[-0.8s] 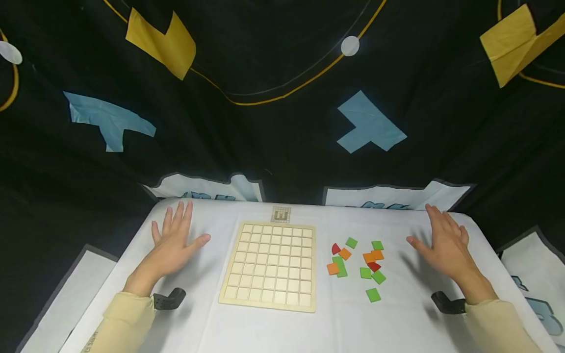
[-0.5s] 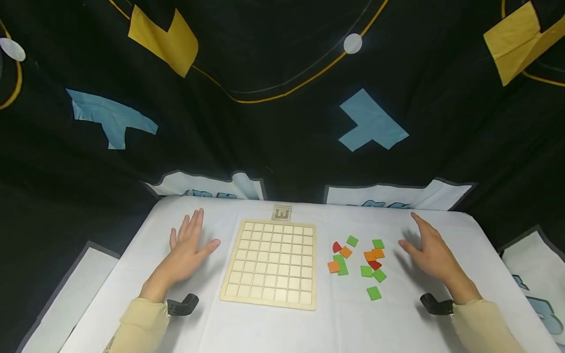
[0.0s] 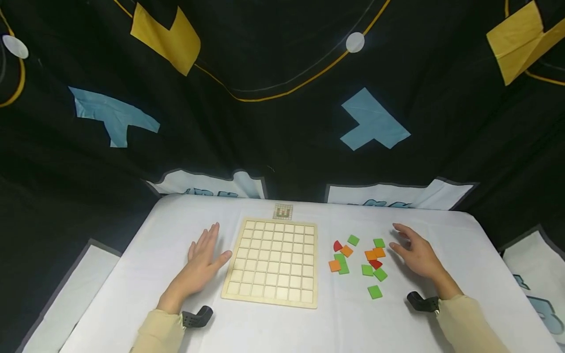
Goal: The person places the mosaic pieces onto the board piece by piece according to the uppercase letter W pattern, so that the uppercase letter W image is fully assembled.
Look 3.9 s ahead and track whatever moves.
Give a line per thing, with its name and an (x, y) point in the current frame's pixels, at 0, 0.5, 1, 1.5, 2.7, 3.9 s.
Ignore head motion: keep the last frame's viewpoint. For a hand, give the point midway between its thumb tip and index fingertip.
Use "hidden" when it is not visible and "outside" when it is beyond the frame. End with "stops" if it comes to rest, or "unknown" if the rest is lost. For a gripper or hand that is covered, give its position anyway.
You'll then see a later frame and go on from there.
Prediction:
green square tile: (380, 243) (380, 243) (380, 243) (379, 242) (365, 239) (324, 244)
left hand: (219, 236) (230, 247) (236, 253) (239, 265) stops
right hand: (384, 234) (374, 241) (372, 243) (371, 244) (359, 239) (318, 244)

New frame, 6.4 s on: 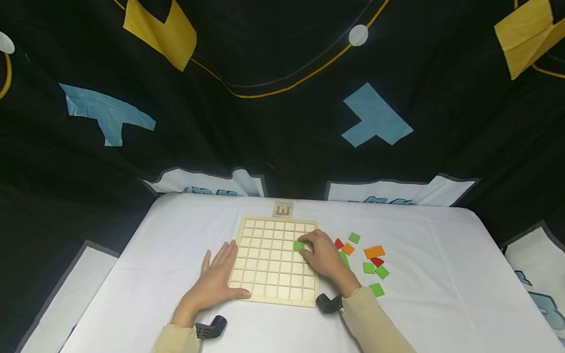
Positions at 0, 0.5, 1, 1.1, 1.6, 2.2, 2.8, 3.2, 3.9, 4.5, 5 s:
right hand: (293, 244) (295, 243) (312, 237) (317, 237) (344, 235) (372, 234) (376, 240) (373, 245) (372, 250) (374, 249) (376, 247)

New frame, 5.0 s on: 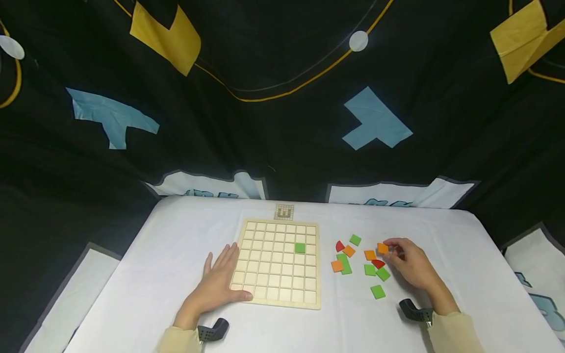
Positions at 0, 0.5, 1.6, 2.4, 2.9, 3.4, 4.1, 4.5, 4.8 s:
orange square tile: (383, 249) (376, 246) (336, 254) (313, 258) (306, 258) (303, 260) stops
right hand: (377, 249) (370, 246) (331, 255) (309, 258) (301, 258) (298, 259) stops

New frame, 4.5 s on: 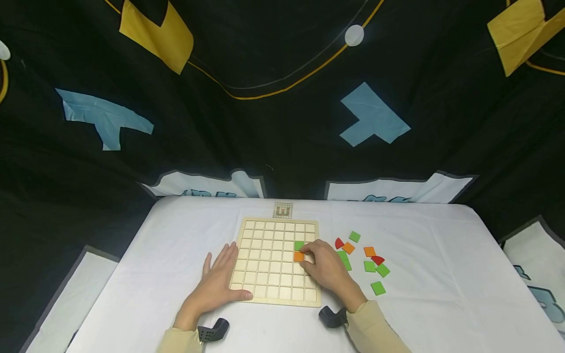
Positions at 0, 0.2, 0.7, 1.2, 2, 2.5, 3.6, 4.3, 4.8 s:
right hand: (294, 256) (294, 256) (305, 253) (330, 260) (363, 275) (369, 279) (367, 286) stops

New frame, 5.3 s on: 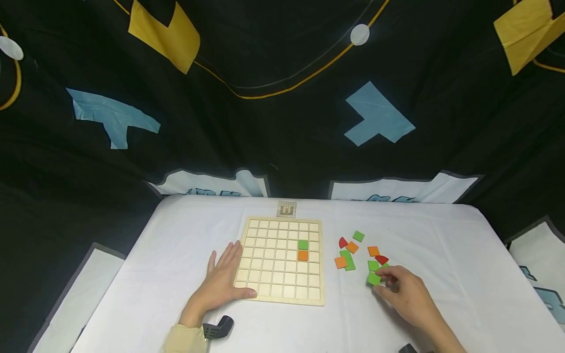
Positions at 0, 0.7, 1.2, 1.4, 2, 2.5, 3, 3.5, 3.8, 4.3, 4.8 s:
green square tile: (373, 279) (361, 276) (346, 277) (341, 276) (325, 273) (316, 271) (307, 269) (303, 268) stops
right hand: (368, 280) (354, 277) (341, 277) (335, 276) (320, 272) (310, 270) (301, 268) stops

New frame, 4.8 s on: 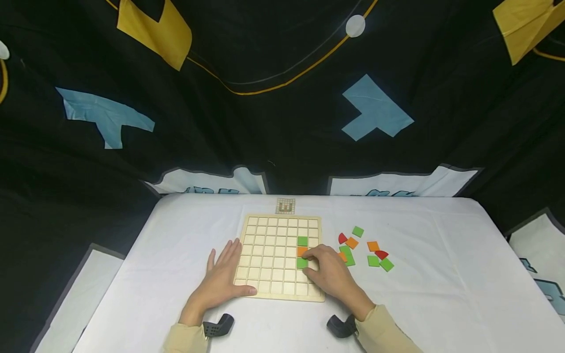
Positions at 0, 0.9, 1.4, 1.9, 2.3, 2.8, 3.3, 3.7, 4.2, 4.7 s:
right hand: (297, 263) (320, 258) (346, 252) (369, 250) (377, 250) (373, 250) (378, 248) (371, 249) (380, 245) (377, 249)

